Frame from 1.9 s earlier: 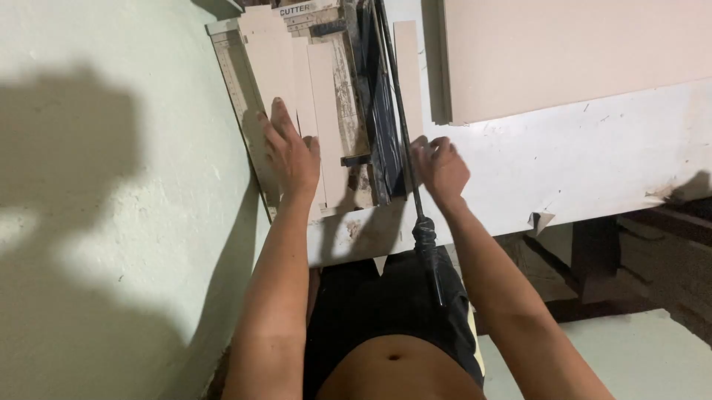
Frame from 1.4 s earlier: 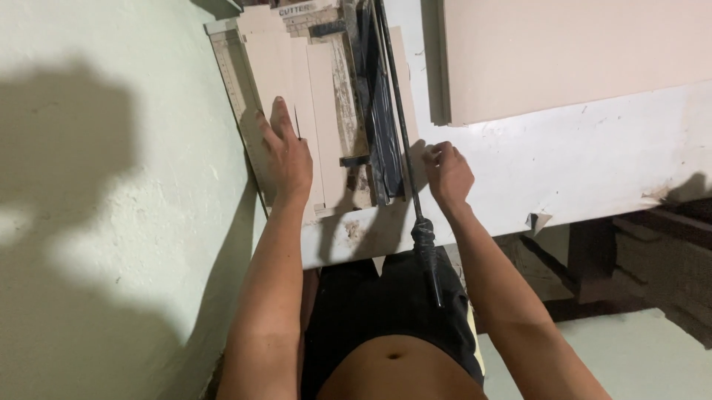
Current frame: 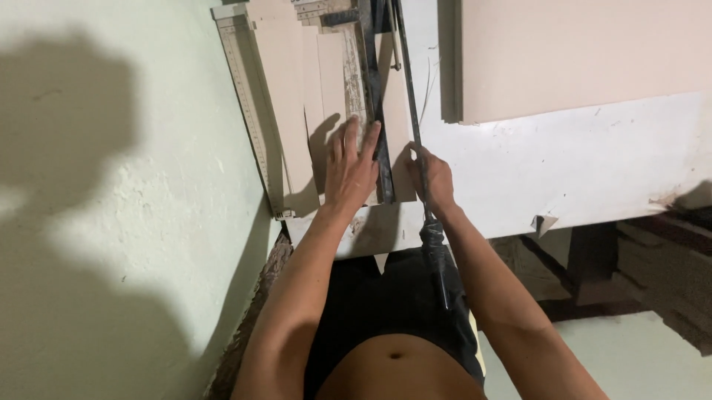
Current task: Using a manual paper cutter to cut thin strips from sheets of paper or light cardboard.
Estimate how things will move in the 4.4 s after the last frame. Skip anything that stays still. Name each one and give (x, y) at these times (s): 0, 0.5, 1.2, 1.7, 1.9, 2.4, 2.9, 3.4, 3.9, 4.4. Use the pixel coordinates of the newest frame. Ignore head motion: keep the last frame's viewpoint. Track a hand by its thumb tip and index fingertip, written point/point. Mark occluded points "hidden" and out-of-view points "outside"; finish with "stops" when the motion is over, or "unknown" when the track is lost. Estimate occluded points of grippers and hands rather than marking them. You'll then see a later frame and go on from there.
paper cutter blade arm with black handle: (421, 158) (421, 158) (421, 158) (421, 158) (419, 170) (407, 144) (422, 168) (421, 163) (421, 156) (420, 163)
beige cardboard strip: (393, 111) (392, 108) (394, 104) (396, 101) (396, 109) (398, 97) (397, 120) (369, 203) (272, 75) (286, 97)
left hand: (374, 159)/(376, 122) (394, 152)/(393, 97) (392, 159)/(387, 105) (381, 156)/(383, 102) (381, 158)/(383, 100) (390, 160)/(385, 96) (394, 168)/(397, 158) (374, 219)/(379, 220) (255, 87)/(247, 74) (321, 155)/(270, 114)
right hand: (409, 161)/(409, 147) (413, 147)/(411, 154) (416, 159)/(406, 144) (439, 190)/(436, 177) (406, 269)/(432, 221) (404, 241)/(423, 205) (427, 278)/(444, 223) (429, 284)/(440, 226) (444, 281)/(453, 221) (441, 285)/(453, 223)

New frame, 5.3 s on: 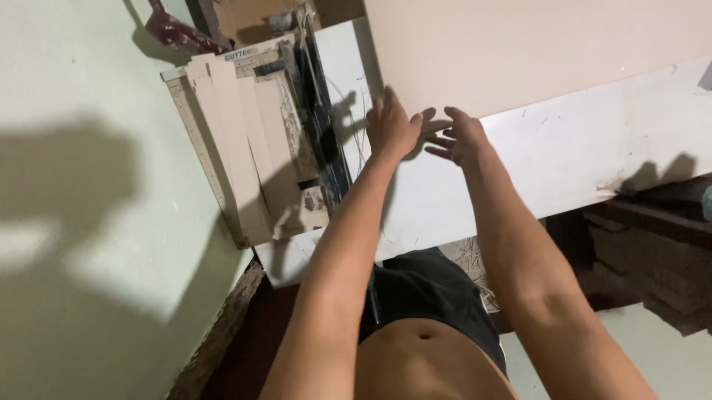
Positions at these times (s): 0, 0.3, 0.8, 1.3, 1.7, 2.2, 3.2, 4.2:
large beige cardboard sheet: (540, 50) (539, 41) (530, 87) (473, 111) (461, 116) (448, 116) (448, 116) (478, 104)
beige cardboard strip: hidden hidden hidden hidden hidden (338, 132) (238, 141) hidden
left hand: (421, 114)/(388, 87) (422, 104)/(388, 93) (370, 151)/(356, 121) (317, 207)/(310, 188) (341, 177)/(323, 127) (327, 178)/(321, 125) (269, 192)/(271, 186) (337, 172)/(321, 124)
right hand: (446, 105)/(453, 124) (458, 103)/(457, 115) (471, 166)/(477, 172) (390, 186)/(389, 201) (385, 178)/(383, 193) (354, 263)/(371, 224) (359, 268)/(371, 230) (407, 177)/(404, 180)

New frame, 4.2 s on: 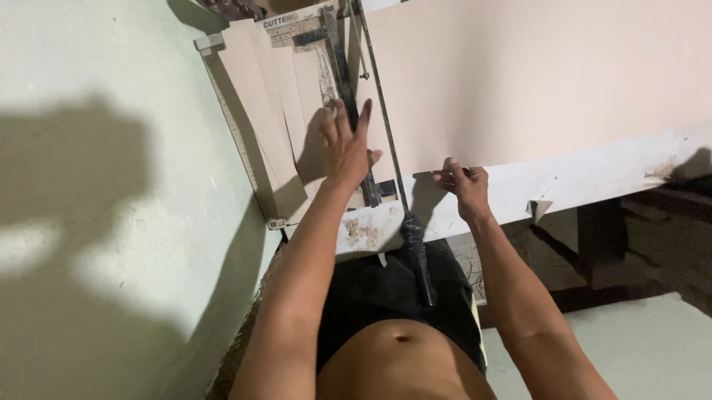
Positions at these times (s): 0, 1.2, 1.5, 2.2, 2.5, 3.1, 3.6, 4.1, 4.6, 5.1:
large beige cardboard sheet: (545, 78) (530, 72) (530, 72) (554, 93) (544, 83) stops
beige cardboard strip: hidden (369, 123) (322, 127) (306, 112) (306, 112) (306, 112) (306, 112) hidden hidden hidden
beige cardboard strip: hidden hidden hidden hidden hidden hidden (368, 105) (273, 125) (271, 117) hidden
left hand: (378, 152)/(366, 99) (385, 195)/(386, 193) (358, 212)/(355, 214) (351, 179)/(351, 164) (390, 164)/(372, 111) (371, 169)/(364, 111) (383, 165)/(385, 161) (300, 180)/(306, 183) (361, 159)/(367, 138) (367, 165)/(365, 108)
right hand: (450, 159)/(446, 162) (413, 202)/(406, 184) (395, 203)/(395, 182) (479, 172)/(477, 175) (457, 164)/(452, 170) (392, 249)/(415, 205) (430, 224)/(438, 203) (484, 149)/(479, 154) (459, 168)/(460, 172) (419, 212)/(430, 187)

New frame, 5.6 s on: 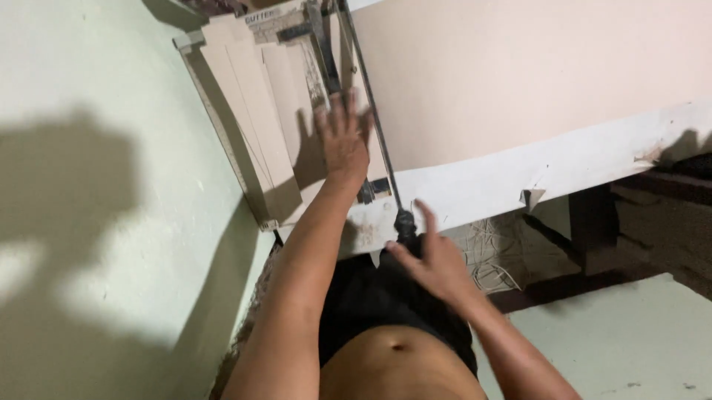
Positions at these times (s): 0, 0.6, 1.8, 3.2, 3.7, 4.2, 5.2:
large beige cardboard sheet: (534, 69) (537, 65) (532, 82) (549, 87) (536, 74) (536, 74) (534, 80)
beige cardboard strip: (359, 94) (258, 108) hidden hidden hidden hidden hidden
beige cardboard strip: hidden hidden hidden hidden hidden (361, 93) (255, 116)
left hand: (366, 160)/(365, 115) (312, 197)/(306, 159) (363, 164)/(356, 106) (302, 185)/(309, 184) (371, 168)/(356, 108) (367, 163)/(359, 105) (302, 163)/(248, 121)
right hand: (392, 245)/(416, 202) (475, 154)/(474, 166) (398, 248)/(418, 193) (472, 171)/(476, 180) (439, 170)/(437, 178) (403, 229)/(408, 198) (450, 170)/(453, 166)

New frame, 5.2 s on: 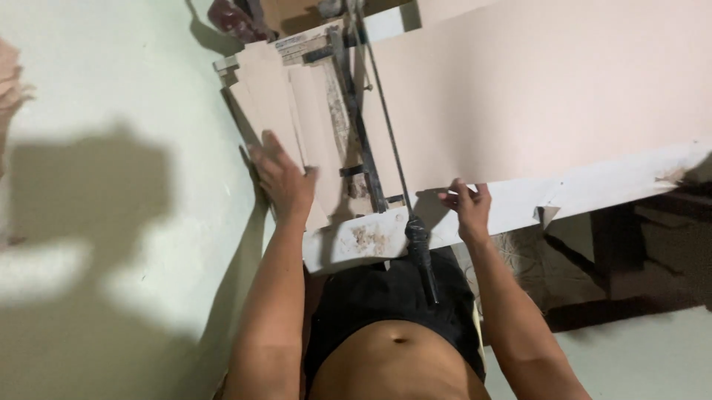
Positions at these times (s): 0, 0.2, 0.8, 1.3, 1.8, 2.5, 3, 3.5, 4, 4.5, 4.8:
large beige cardboard sheet: (540, 94) (538, 90) (539, 83) (539, 83) (539, 83) (539, 83) (540, 121) (523, 82) (532, 77) stops
beige cardboard strip: hidden hidden hidden (381, 110) (293, 121) (276, 124) hidden hidden hidden hidden hidden
beige cardboard strip: hidden hidden hidden hidden hidden hidden hidden hidden (378, 108) (372, 108) (330, 124)
left hand: (317, 168)/(270, 128) (314, 163)/(285, 125) (379, 171)/(368, 112) (384, 163)/(378, 117) (333, 192)/(335, 203) (372, 165)/(367, 141) (364, 166)/(360, 144) (387, 165)/(372, 113) (374, 170)/(367, 116) (386, 172)/(392, 150) (348, 204)/(347, 199)
right hand: (459, 179)/(463, 176) (457, 174)/(460, 171) (424, 201)/(432, 196) (403, 245)/(424, 210) (476, 176)/(484, 182) (478, 144)/(474, 149) (488, 209)/(495, 210) (463, 166)/(467, 164) (399, 244)/(416, 207) (427, 235)/(427, 212) (443, 207)/(444, 200)

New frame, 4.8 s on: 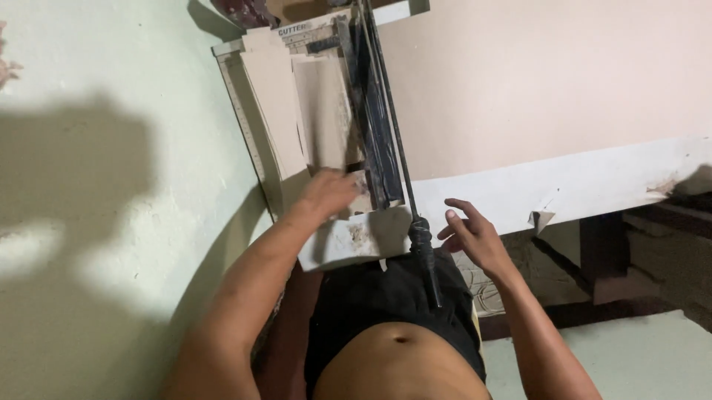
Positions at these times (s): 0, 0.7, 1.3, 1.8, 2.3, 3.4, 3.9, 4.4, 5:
large beige cardboard sheet: (551, 83) (551, 83) (542, 106) (534, 98) (541, 95) (541, 95) (541, 95) (545, 90) (546, 92)
beige cardboard strip: (332, 117) (280, 122) hidden hidden hidden hidden hidden hidden hidden
left hand: (346, 200)/(346, 195) (299, 155)/(265, 125) (362, 154)/(352, 121) (386, 175)/(376, 118) (382, 173)/(374, 117) (382, 170)/(371, 118) (389, 189)/(403, 182) (391, 177)/(394, 178) (396, 174)/(403, 174)
right hand: (447, 209)/(446, 201) (442, 170)/(465, 153) (487, 179)/(491, 183) (473, 169)/(469, 176) (413, 241)/(420, 205) (411, 240)/(418, 204) (471, 187)/(477, 182) (501, 161)/(504, 174) (496, 188)/(496, 187)

